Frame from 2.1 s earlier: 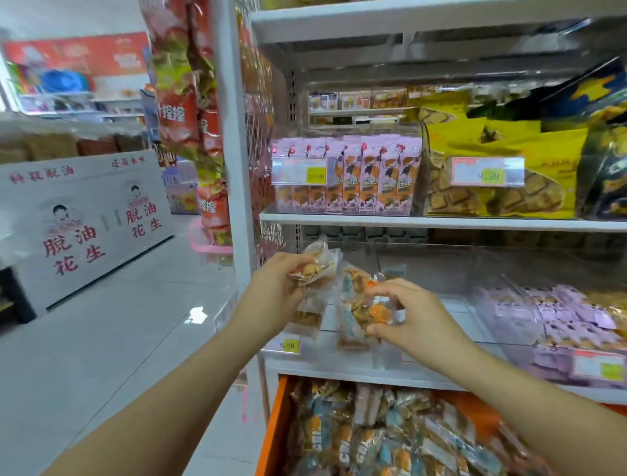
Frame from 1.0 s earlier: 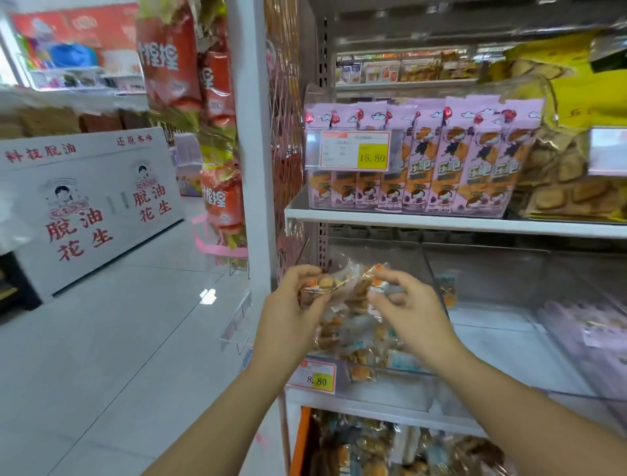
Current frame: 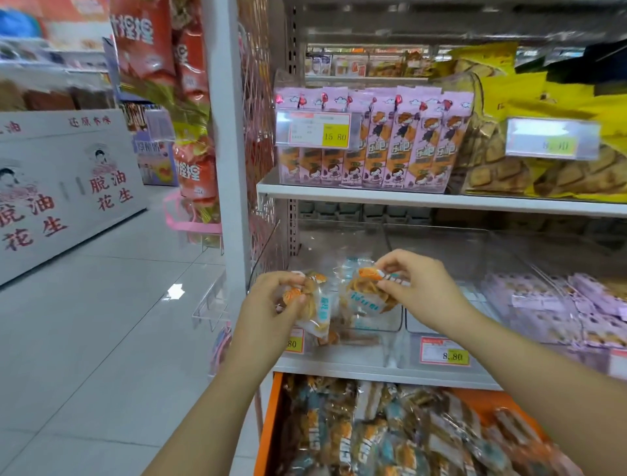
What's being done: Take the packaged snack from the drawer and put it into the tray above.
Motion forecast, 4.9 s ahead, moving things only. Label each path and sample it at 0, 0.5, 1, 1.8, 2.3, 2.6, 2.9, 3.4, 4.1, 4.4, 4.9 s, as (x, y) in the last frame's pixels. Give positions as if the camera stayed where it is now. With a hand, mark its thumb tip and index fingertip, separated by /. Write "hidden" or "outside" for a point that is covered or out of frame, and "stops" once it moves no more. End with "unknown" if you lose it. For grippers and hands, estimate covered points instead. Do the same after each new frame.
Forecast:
clear snack packet with teal label: (366, 292) (358, 308) (359, 310) hidden hidden hidden hidden hidden hidden hidden hidden
bunch of clear snack packets: (310, 302) (296, 294) (299, 294) (321, 285) (324, 300) (342, 283) (357, 283) (357, 307) (360, 320) (364, 326) (364, 343)
left hand: (304, 293)/(310, 281) (290, 297)/(277, 264) (287, 297)/(275, 271) (301, 294)/(295, 285) (335, 293)/(315, 285) (344, 289)/(338, 263) (359, 292)/(355, 261) (353, 322)/(349, 304) (359, 322)/(354, 320) (357, 322)/(356, 313) (295, 277)/(298, 270)
right hand: (377, 282)/(372, 271) (367, 306)/(368, 301) (367, 302)/(357, 295) (344, 295)/(348, 296) (329, 306)/(341, 289) (347, 292)/(333, 243) (366, 284)/(354, 254) (362, 310)/(355, 288) (372, 319)/(370, 313) (373, 318)/(368, 307) (343, 299)/(334, 290)

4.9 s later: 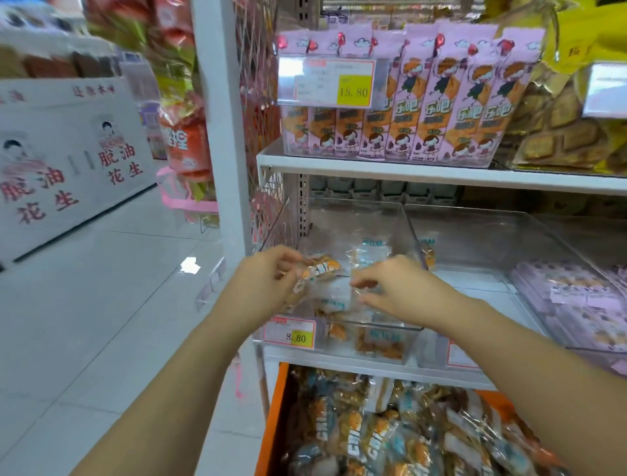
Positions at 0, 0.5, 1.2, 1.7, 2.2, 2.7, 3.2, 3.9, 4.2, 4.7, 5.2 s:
clear snack packet with teal label: (297, 288) (302, 288) (272, 263) (240, 265) (235, 286) (261, 277) (244, 258) (195, 233) (195, 237) (184, 236) (188, 233)
clear snack packet with teal label: hidden (324, 313) (324, 313) (322, 307) (309, 253) (294, 282) (271, 254) (220, 225) (223, 227) (210, 223) (213, 220)
clear snack packet with teal label: (321, 267) (321, 267) (321, 267) (321, 267) hidden hidden hidden (310, 271) (308, 275) (308, 246) (303, 255)
left hand: (301, 265)/(305, 257) (259, 271)/(265, 264) (266, 264)/(237, 246) (233, 252)/(224, 234) (238, 266)/(216, 247) (250, 248)/(271, 257) (282, 270)/(248, 227) (239, 242)/(202, 200) (242, 246)/(205, 204) (226, 242)/(197, 205) (225, 236)/(196, 204)
right hand: (356, 292)/(346, 280) (315, 289)/(312, 285) (309, 251)/(307, 243) (321, 313)/(332, 300) (316, 275)/(302, 224) (304, 301)/(288, 246) (286, 282)/(292, 203) (300, 265)/(311, 266) (310, 291)/(307, 268) (319, 244)/(316, 232) (306, 255)/(300, 252)

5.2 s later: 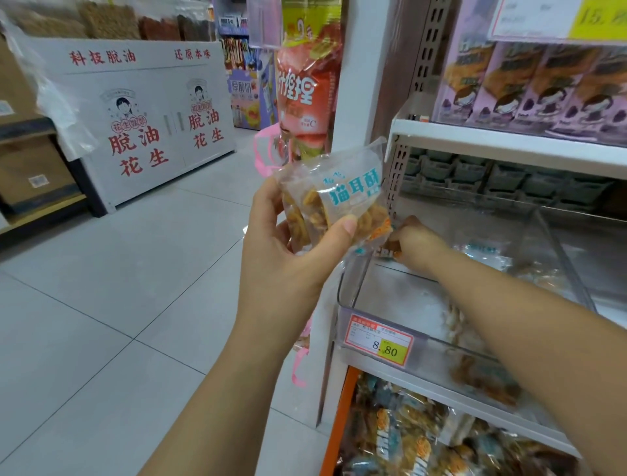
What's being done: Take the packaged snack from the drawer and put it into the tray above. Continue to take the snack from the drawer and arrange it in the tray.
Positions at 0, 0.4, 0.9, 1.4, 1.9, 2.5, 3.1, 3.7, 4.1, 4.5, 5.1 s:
clear snack packet with teal label: (306, 211) (395, 279) (418, 274) (396, 250) (390, 254) (423, 251) (425, 250) (431, 252) (433, 251) hidden hidden
clear snack packet with teal label: (345, 199) (446, 293) (458, 292) (398, 256) (392, 260) (425, 259) (423, 261) (429, 264) (430, 263) (430, 268) (430, 268)
left hand: (347, 221)/(312, 175) (447, 312)/(427, 234) (460, 315)/(439, 242) (350, 267)/(356, 264) (352, 269)/(361, 257) (426, 270)/(417, 244) (421, 278)/(413, 241) (433, 281)/(419, 245) (432, 272)/(411, 233) (503, 368)/(522, 364) (463, 461)/(461, 430)
right hand: (396, 249)/(388, 245) (498, 308)/(470, 206) (445, 317)/(425, 242) (392, 270)/(394, 228) (388, 273)/(385, 229) (418, 282)/(412, 232) (496, 263)/(489, 229) (496, 263)/(483, 234) (525, 262)/(512, 241) outside/(613, 433) outside/(577, 474)

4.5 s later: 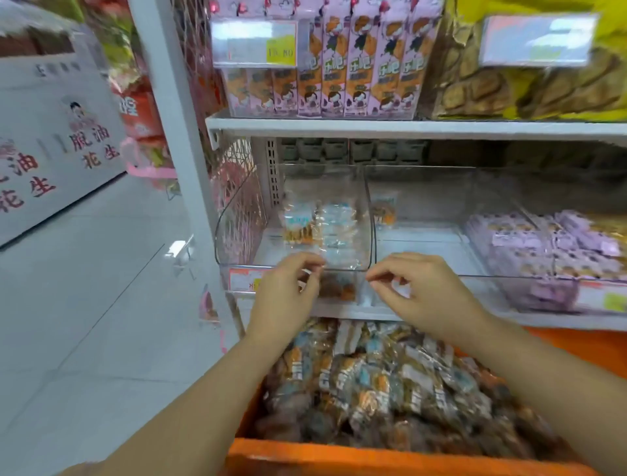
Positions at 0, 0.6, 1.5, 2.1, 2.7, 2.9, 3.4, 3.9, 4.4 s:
bunch of clear snack packets: hidden hidden (353, 402) (377, 340) (269, 210) (258, 225) (242, 223) (249, 218) (243, 218)
clear snack packet with teal label: hidden hidden (423, 396) (446, 322) (303, 208) (288, 222) (268, 219) (292, 218) (300, 197)
left hand: (316, 269)/(325, 263) (345, 357)/(346, 339) (339, 401)/(361, 388) (353, 347)/(394, 324) (265, 215)/(272, 189) (258, 230)/(265, 203) (252, 212)/(247, 186) (254, 214)/(237, 192) (249, 213)/(230, 188)
right hand: (370, 283)/(361, 281) (414, 366)/(421, 341) (437, 398)/(424, 385) (471, 342)/(462, 325) (305, 217)/(304, 199) (289, 230)/(288, 218) (278, 219)/(273, 203) (292, 218)/(291, 197) (314, 209)/(317, 185)

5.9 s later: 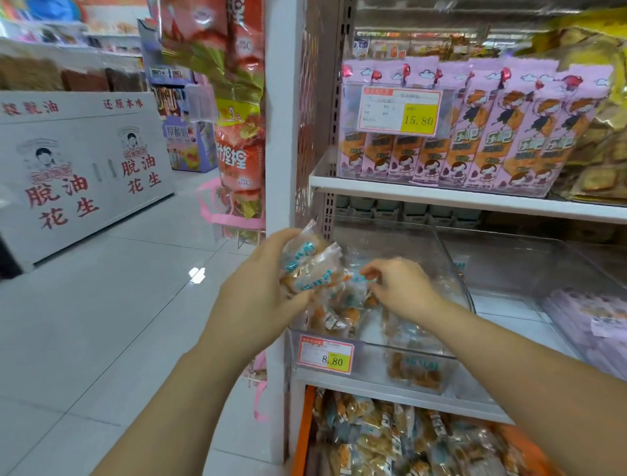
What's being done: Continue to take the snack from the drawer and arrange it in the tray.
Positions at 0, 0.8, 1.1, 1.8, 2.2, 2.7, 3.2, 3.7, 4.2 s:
bunch of clear snack packets: (312, 263) (311, 255) (312, 256) (311, 257) (311, 256) (312, 257) (311, 257) (312, 256) (351, 267)
clear snack packet with teal label: (355, 290) (354, 283) (350, 288) (361, 283) stops
clear snack packet with teal label: (333, 319) (333, 319) (333, 319) (333, 319) (333, 319) (335, 319) (321, 314) (321, 314) (450, 256)
left hand: (321, 291)/(306, 230) (315, 286)/(303, 222) (316, 286)/(304, 222) (317, 285)/(303, 222) (320, 283)/(302, 221) (314, 286)/(302, 222) (315, 286)/(301, 221) (316, 286)/(302, 222) (359, 293)/(351, 231)
right hand: (367, 278)/(358, 266) (361, 261)/(355, 255) (361, 276)/(343, 269) (377, 281)/(355, 269) (370, 273)/(366, 266) (321, 315)/(345, 316) (320, 333)/(334, 319) (323, 331)/(328, 311) (429, 258)/(435, 271)

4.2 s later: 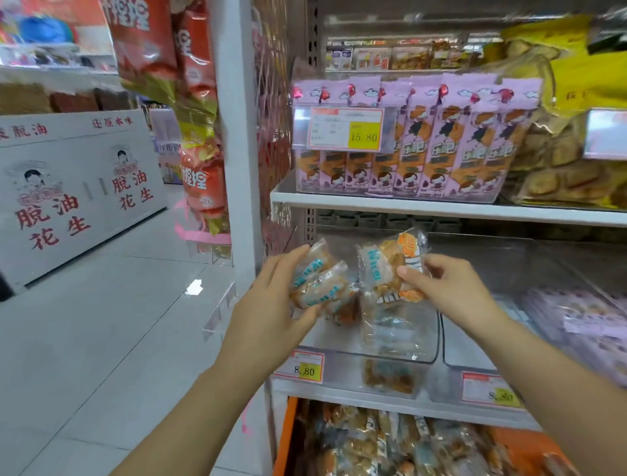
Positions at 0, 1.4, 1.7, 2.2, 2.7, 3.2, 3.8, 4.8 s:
bunch of clear snack packets: (319, 278) (342, 310) (338, 294) stops
clear snack packet with teal label: (394, 267) (402, 267) (347, 273) (352, 290) (334, 324) (343, 327) (343, 319) (341, 318)
clear snack packet with teal label: hidden hidden (321, 282) (273, 271) (268, 277) (310, 313) (341, 337) (342, 345)
left hand: (323, 304)/(312, 243) (346, 315)/(332, 268) (331, 289)/(332, 275) (277, 275)/(263, 252) (268, 286)/(255, 258) (312, 319)/(307, 293) (337, 338)/(344, 340) (342, 342)/(334, 319)
right hand: (395, 265)/(402, 277) (402, 276)/(401, 261) (349, 291)/(351, 262) (353, 305)/(356, 248) (335, 338)/(338, 304) (348, 320)/(335, 308) (356, 315)/(347, 313) (405, 332)/(393, 335)

